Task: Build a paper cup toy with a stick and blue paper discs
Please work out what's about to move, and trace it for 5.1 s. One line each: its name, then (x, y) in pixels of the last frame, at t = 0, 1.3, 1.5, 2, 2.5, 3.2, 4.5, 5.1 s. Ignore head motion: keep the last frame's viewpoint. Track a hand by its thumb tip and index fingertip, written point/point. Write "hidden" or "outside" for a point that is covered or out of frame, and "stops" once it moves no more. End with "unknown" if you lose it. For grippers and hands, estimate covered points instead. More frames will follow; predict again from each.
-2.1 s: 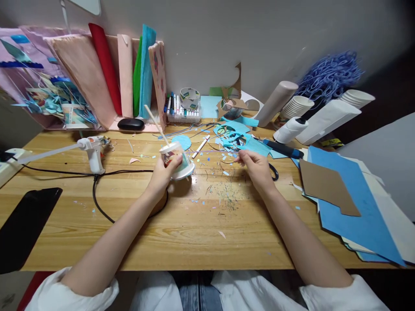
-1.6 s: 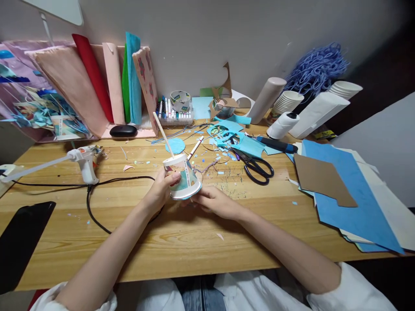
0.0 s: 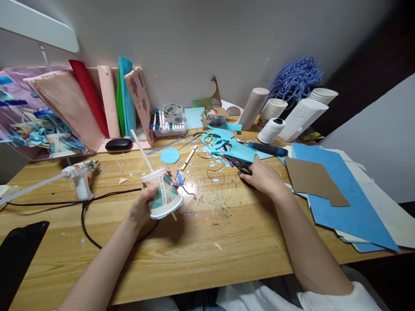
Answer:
printed paper cup with wooden stick: (163, 194) (160, 194) (159, 193) (173, 208) (174, 209) (179, 209) (179, 196) (179, 191)
black scissors: (243, 168) (201, 204) (204, 200) (202, 201) (202, 199) (207, 198) (222, 173) (224, 176)
left hand: (157, 186)/(170, 171) (156, 184)/(170, 169) (153, 183)/(169, 169) (174, 184)/(183, 169) (188, 182)/(188, 187) (193, 182)/(189, 187) (168, 160)/(180, 170) (155, 159)/(176, 166)
right hand: (239, 175)/(244, 174) (215, 185)/(193, 219) (217, 187)/(199, 214) (215, 189)/(199, 216) (225, 181)/(199, 214) (229, 174)/(203, 209) (221, 176)/(226, 175) (192, 199)/(192, 211)

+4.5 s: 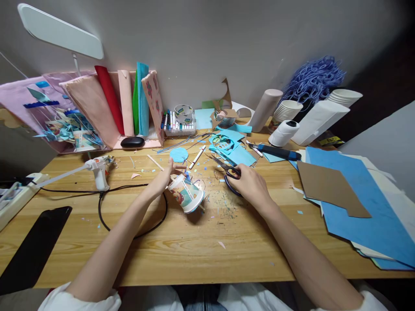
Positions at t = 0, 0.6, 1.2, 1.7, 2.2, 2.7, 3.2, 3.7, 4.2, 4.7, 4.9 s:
printed paper cup with wooden stick: (186, 193) (186, 188) (194, 189) (192, 191) (189, 186) (193, 183) (194, 191) (185, 180) (181, 173) (192, 181) (194, 180)
black scissors: (230, 173) (230, 175) (230, 175) (230, 175) (230, 175) (230, 175) (230, 175) (233, 176) (229, 175) (215, 185) (221, 180)
left hand: (177, 157)/(188, 168) (166, 156)/(184, 163) (194, 183)/(199, 178) (189, 185)/(201, 178) (190, 176)/(198, 177) (190, 173)/(197, 173) (194, 196)/(197, 176) (194, 194)/(188, 170) (186, 176)/(181, 165) (178, 170)/(192, 171) (191, 183)/(190, 165)
right hand: (228, 176)/(233, 175) (198, 195)/(198, 208) (191, 212)/(191, 209) (194, 215)/(193, 215) (208, 187)/(208, 180) (207, 197)/(206, 191) (213, 190)/(208, 189) (241, 177)/(241, 175) (231, 180)/(236, 177) (204, 189)/(209, 192) (209, 184)/(214, 186)

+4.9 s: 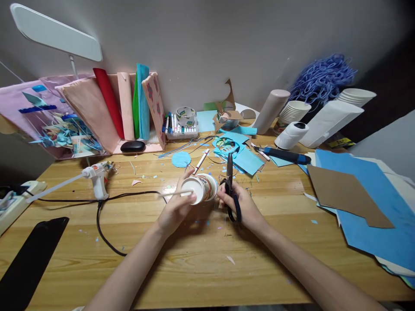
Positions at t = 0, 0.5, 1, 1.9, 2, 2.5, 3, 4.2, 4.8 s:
printed paper cup with wooden stick: (200, 188) (198, 188) (196, 188) (194, 191) (196, 194) (187, 188) (194, 188) (208, 189) (199, 184)
black scissors: (230, 190) (230, 192) (232, 194) (231, 195) (230, 196) (232, 191) (227, 198) (238, 190) (231, 195)
left hand: (196, 193)/(195, 171) (197, 208)/(186, 166) (195, 210)/(191, 170) (192, 213)/(190, 169) (194, 216)/(193, 170) (182, 209)/(185, 166) (188, 208)/(187, 169) (209, 207)/(203, 179) (193, 198)/(192, 178)
right hand: (216, 193)/(221, 194) (216, 204)/(225, 191) (219, 207)/(234, 198) (218, 201)/(229, 195) (217, 206)/(228, 195) (219, 197)/(231, 195) (212, 207)/(222, 194) (220, 201)/(218, 183) (215, 199)/(218, 188)

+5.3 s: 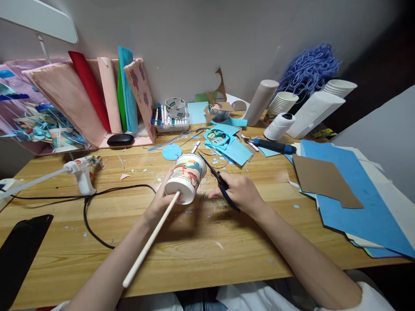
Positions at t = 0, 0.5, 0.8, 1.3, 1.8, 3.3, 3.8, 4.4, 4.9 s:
printed paper cup with wooden stick: (186, 177) (186, 178) (183, 179) (185, 183) (182, 176) hidden (182, 177) (175, 166) (190, 180)
black scissors: (222, 184) (219, 187) (222, 184) (221, 188) (224, 180) (221, 185) (220, 184) (225, 171) (251, 172)
left hand: (181, 193)/(180, 169) (181, 197)/(180, 165) (177, 193)/(178, 168) (179, 202)/(179, 165) (173, 192)/(178, 168) unknown
right hand: (206, 190)/(219, 188) (203, 197)/(214, 185) (206, 193)/(220, 188) (204, 199)/(216, 188) (217, 190)/(213, 181) (204, 194)/(221, 189) (203, 197)/(218, 186) (217, 177)/(225, 174) (222, 175)/(222, 157)

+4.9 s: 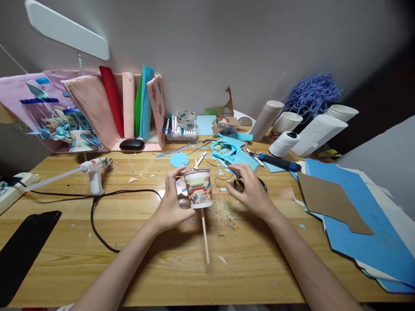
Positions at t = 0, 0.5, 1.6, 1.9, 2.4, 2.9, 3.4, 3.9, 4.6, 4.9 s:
printed paper cup with wooden stick: (198, 188) (206, 195) (227, 173) (226, 177) (226, 178) (225, 178) (231, 182) (223, 186) (185, 162) (188, 162)
black scissors: (241, 182) (241, 182) (241, 182) (241, 182) (241, 182) (241, 182) (241, 182) (241, 182) (253, 180) (293, 183)
left hand: (194, 205)/(186, 169) (202, 212)/(196, 177) (212, 224)/(210, 183) (208, 204)/(212, 209) (209, 203)/(211, 214) (205, 203)/(203, 184) (208, 204)/(212, 199) (205, 202)/(206, 213) (187, 179)/(185, 187) (218, 200)/(207, 212)
right hand: (228, 186)/(229, 169) (214, 209)/(218, 172) (222, 189)/(242, 165) (223, 191)/(242, 165) (220, 195)/(239, 168) (239, 172)/(225, 172) (239, 173)/(215, 180) (239, 173)/(216, 183) (246, 187)/(244, 181) (253, 180)/(254, 176)

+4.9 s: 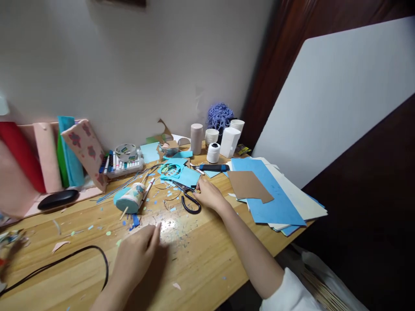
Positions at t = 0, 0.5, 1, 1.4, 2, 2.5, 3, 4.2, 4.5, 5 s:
black scissors: (187, 195) (187, 195) (187, 195) (187, 195) (180, 198) (190, 197) (170, 241) (166, 248) (163, 250) (162, 254)
small light blue paper sheet: (188, 177) (188, 177) (188, 177) (195, 167) (140, 233) (136, 247) (122, 246) (125, 250) (127, 249) (127, 255)
left hand: (161, 227)/(156, 245) (214, 196)/(216, 196) (201, 186)/(204, 187) (180, 186)/(181, 185) (139, 224)/(141, 220) (139, 232)/(137, 227) (125, 228)/(127, 239) (130, 230)/(134, 237) (132, 232)/(135, 241) (136, 235)/(137, 246)
right hand: (195, 194)/(196, 190) (217, 180)/(211, 176) (208, 186)/(208, 176) (207, 173)/(200, 168) (181, 205)/(182, 199) (193, 201)/(197, 194) (180, 230)/(171, 259) (166, 246)/(170, 261) (171, 239)/(166, 269) (161, 252)/(167, 268)

